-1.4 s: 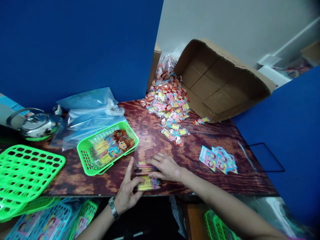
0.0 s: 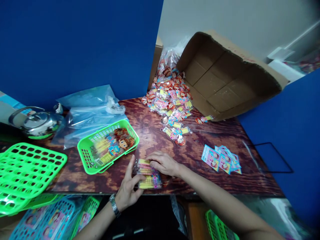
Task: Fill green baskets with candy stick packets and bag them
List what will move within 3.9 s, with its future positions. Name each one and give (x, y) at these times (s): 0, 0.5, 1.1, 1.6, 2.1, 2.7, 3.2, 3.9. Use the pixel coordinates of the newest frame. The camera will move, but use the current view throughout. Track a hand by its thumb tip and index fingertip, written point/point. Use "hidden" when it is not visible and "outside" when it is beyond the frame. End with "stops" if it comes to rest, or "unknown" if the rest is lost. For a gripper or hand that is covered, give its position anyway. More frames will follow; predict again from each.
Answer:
few candy stick packets: (177, 133) (177, 133) (177, 133) (158, 136) (152, 143) (159, 149) (158, 147) (163, 150)
left hand: (141, 184)/(146, 178) (140, 180)/(144, 173) (146, 175)/(155, 158) (142, 176)/(153, 166) (142, 182)/(153, 166) (145, 184)/(152, 167) (147, 187)/(153, 167) (145, 190)/(152, 169)
right hand: (149, 163)/(145, 162) (153, 191)/(142, 161) (155, 185)/(149, 163) (161, 135)/(166, 126) (154, 142)/(148, 132) (168, 140)/(161, 139) (146, 136)/(146, 121) (160, 156)/(161, 158)

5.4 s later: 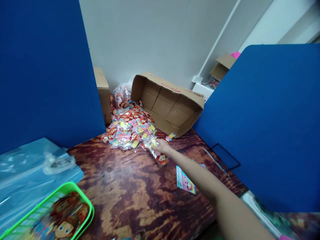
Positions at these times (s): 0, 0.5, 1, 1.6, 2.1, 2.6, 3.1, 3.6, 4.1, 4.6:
large bundle of candy stick packets: hidden hidden outside outside outside outside outside (122, 239) outside outside
few candy stick packets: (156, 151) (161, 149) (151, 163) (112, 223) (114, 227) (112, 228) hidden hidden hidden hidden
few candy stick packets: hidden hidden hidden hidden hidden hidden hidden (130, 144) (131, 162) (131, 176)
right hand: (152, 148)/(154, 144) (157, 152)/(156, 148) (148, 163)/(152, 157) (117, 234)/(104, 210) (121, 237)/(114, 216) outside/(112, 216) (110, 233)/(112, 229) (125, 150)/(124, 142) (125, 182)/(126, 163) (143, 170)/(138, 163)

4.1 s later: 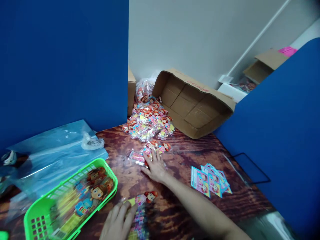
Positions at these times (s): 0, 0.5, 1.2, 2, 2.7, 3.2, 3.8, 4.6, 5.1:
large bundle of candy stick packets: (138, 217) (139, 221) (139, 220) (138, 222) (139, 223) (137, 224) (138, 225) (135, 225) (134, 223)
few candy stick packets: (149, 153) (147, 165) (146, 167) (153, 171) (159, 174) (136, 185) (131, 196) hidden hidden
left hand: (128, 227)/(137, 206) (133, 236)/(137, 208) outside/(137, 208) outside/(137, 208) outside/(138, 208) outside/(136, 206) outside/(136, 208) (140, 239)/(131, 199) (138, 235)/(125, 197)
right hand: (142, 169)/(144, 153) (160, 162)/(155, 155) (134, 169)/(134, 161) unknown

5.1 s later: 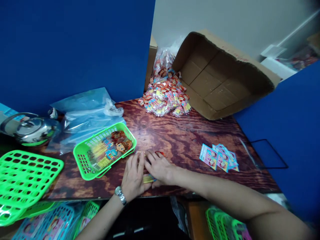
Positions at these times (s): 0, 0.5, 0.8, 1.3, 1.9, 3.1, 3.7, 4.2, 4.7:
green plastic basket: (105, 150) (105, 150) (105, 150) (105, 150) (103, 153) (127, 152) (129, 152) (129, 153) (130, 155)
large bundle of candy stick packets: (149, 172) (147, 172) (148, 171) (146, 173) (155, 164) (126, 148) (125, 151) (126, 151) (126, 154)
left hand: (151, 180)/(143, 154) (148, 183)/(143, 151) (146, 180)/(140, 154) (148, 183)/(136, 154) (90, 182)/(101, 178) (126, 180)/(133, 172) (126, 178)/(133, 171) (128, 170)/(128, 160) (129, 174)/(131, 166)
right hand: (153, 187)/(141, 158) (155, 181)/(140, 158) (155, 191)/(138, 161) (155, 179)/(137, 160) (158, 177)/(149, 140) (132, 155)/(117, 131) (128, 164)/(115, 133) (130, 164)/(116, 131) (124, 161)/(117, 134)

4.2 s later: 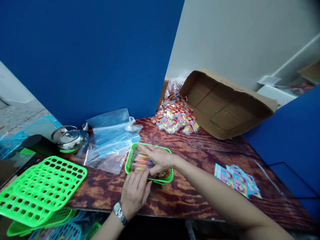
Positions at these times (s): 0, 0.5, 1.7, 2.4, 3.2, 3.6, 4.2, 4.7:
large bundle of candy stick packets: (146, 162) (146, 164) (153, 166) (152, 165) (153, 165) (153, 165) (152, 158) (147, 161)
small bundle of candy stick packets: hidden hidden hidden hidden hidden hidden (172, 124) (175, 147)
left hand: (148, 180)/(149, 170) (148, 185)/(150, 176) (156, 176)/(154, 152) (155, 174)/(154, 153) (156, 175)/(156, 154) (155, 176)/(156, 154) (151, 171)/(154, 153) (145, 172)/(149, 151)
right hand: (148, 175)/(138, 144) (143, 171)/(137, 147) (154, 154)/(151, 148) (156, 172)/(152, 154) (154, 174)/(154, 154) (155, 177)/(155, 154) (166, 125)/(168, 119) (169, 165)/(169, 150)

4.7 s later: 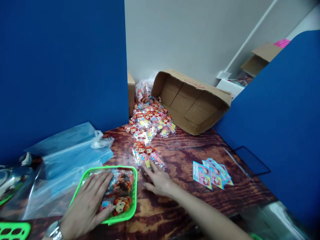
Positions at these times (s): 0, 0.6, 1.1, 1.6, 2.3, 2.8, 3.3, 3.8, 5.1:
green plastic basket: (104, 195) (104, 195) (104, 195) (104, 195) (104, 195) (104, 195) (101, 193) (98, 192) (98, 192)
large bundle of candy stick packets: (112, 190) (109, 193) (108, 192) (109, 191) (107, 189) (107, 189) (108, 190) (102, 191) (102, 191)
small bundle of candy stick packets: (150, 157) (147, 159) (147, 157) (145, 158) (145, 159) (150, 166) (150, 169) (152, 185) (153, 203)
left hand: (112, 204)/(115, 175) (109, 204)/(112, 176) (109, 205)/(111, 176) (108, 204)/(111, 174) (105, 203)/(110, 173) (105, 202)/(110, 173) (103, 203)/(109, 173) (113, 223)/(118, 190) (149, 213)/(137, 190)
right hand: (146, 180)/(144, 162) (160, 166)/(159, 165) (151, 163)/(150, 164) (150, 161)/(146, 161) (150, 163)/(144, 160) (152, 172)/(146, 166) (157, 179)/(151, 168) (147, 186)/(149, 173) (165, 210)/(152, 193)

